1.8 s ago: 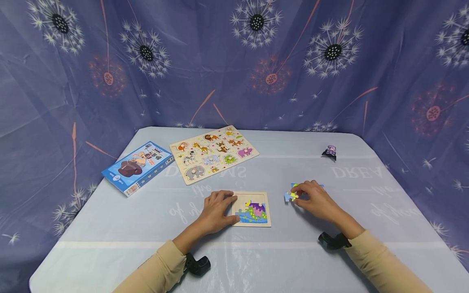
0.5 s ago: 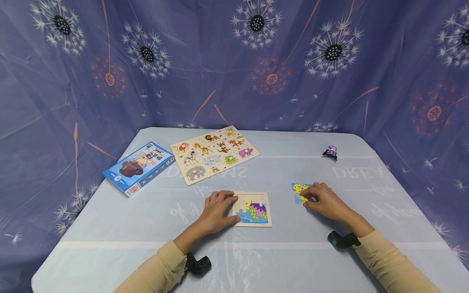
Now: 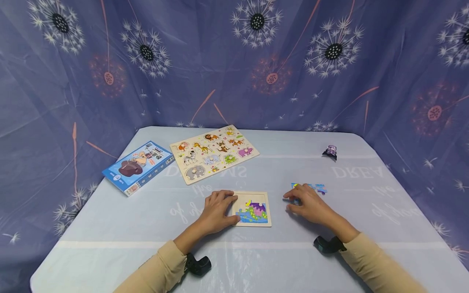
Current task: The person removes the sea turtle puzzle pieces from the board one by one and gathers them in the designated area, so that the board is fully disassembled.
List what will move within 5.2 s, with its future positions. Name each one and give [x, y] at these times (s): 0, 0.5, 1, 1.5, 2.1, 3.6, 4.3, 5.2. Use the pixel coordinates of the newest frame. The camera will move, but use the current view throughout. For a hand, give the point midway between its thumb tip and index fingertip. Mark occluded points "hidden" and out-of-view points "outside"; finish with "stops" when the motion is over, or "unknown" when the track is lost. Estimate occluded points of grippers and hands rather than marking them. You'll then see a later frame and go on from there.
green, yellow and purple puzzle piece: [251, 207] [251, 207] [251, 207] [252, 207] [252, 207] [253, 207] [272, 203] [312, 200]
right hand: [287, 206] [258, 210] [256, 211] [255, 210] [254, 211] [254, 209] [276, 205] [318, 201]

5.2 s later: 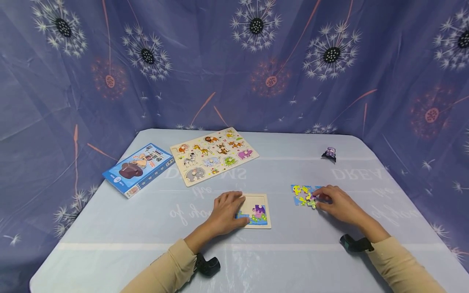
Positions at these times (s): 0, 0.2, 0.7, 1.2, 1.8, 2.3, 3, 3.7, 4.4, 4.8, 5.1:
right hand: [317, 203] [318, 203] [317, 203] [307, 205] [271, 213] [265, 213] stops

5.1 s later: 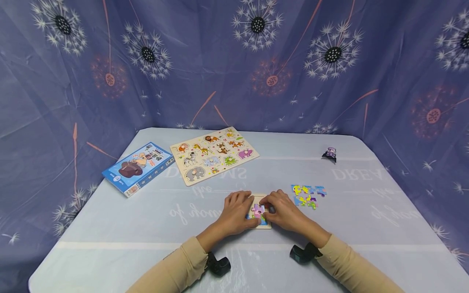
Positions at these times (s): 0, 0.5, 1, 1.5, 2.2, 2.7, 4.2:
purple and pink puzzle piece: [258, 209] [266, 209] [305, 206] [325, 202] stops
left hand: [257, 211] [257, 211] [258, 211] [258, 211] [258, 211] [258, 211] [235, 218]
right hand: [263, 212] [271, 211] [311, 209] [331, 205] [332, 205] [332, 205] [250, 219]

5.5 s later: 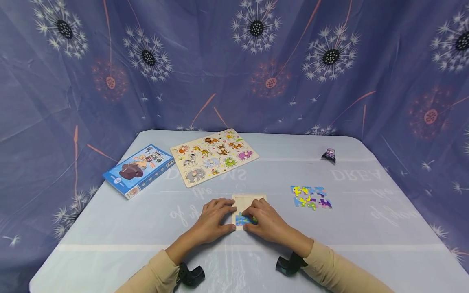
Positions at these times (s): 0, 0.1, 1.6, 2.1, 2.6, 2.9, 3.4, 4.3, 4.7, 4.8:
blue corner puzzle piece: [242, 221] [242, 221] [242, 220] [243, 218] [260, 213] [278, 213] [298, 213] [304, 216] stops
right hand: [243, 225] [243, 225] [243, 224] [245, 223] [264, 217] [282, 215] [304, 215] [309, 219] stops

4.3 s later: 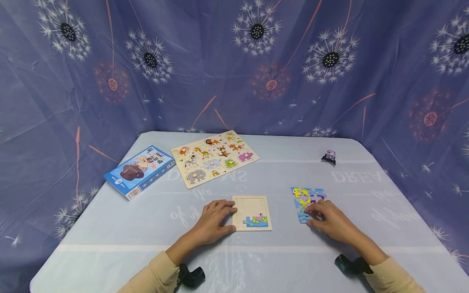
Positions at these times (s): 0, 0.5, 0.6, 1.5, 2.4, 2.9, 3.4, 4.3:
right hand: [309, 221] [309, 222] [309, 222] [275, 220] [254, 224] stops

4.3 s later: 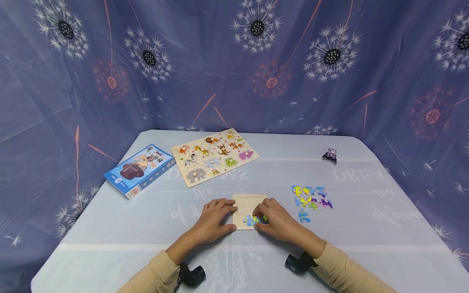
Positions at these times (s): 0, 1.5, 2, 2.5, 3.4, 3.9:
blue and green puzzle piece: [251, 221] [246, 218] [246, 219] [246, 218] [281, 211] [307, 213]
right hand: [255, 225] [250, 221] [249, 222] [250, 222] [286, 214] [314, 216]

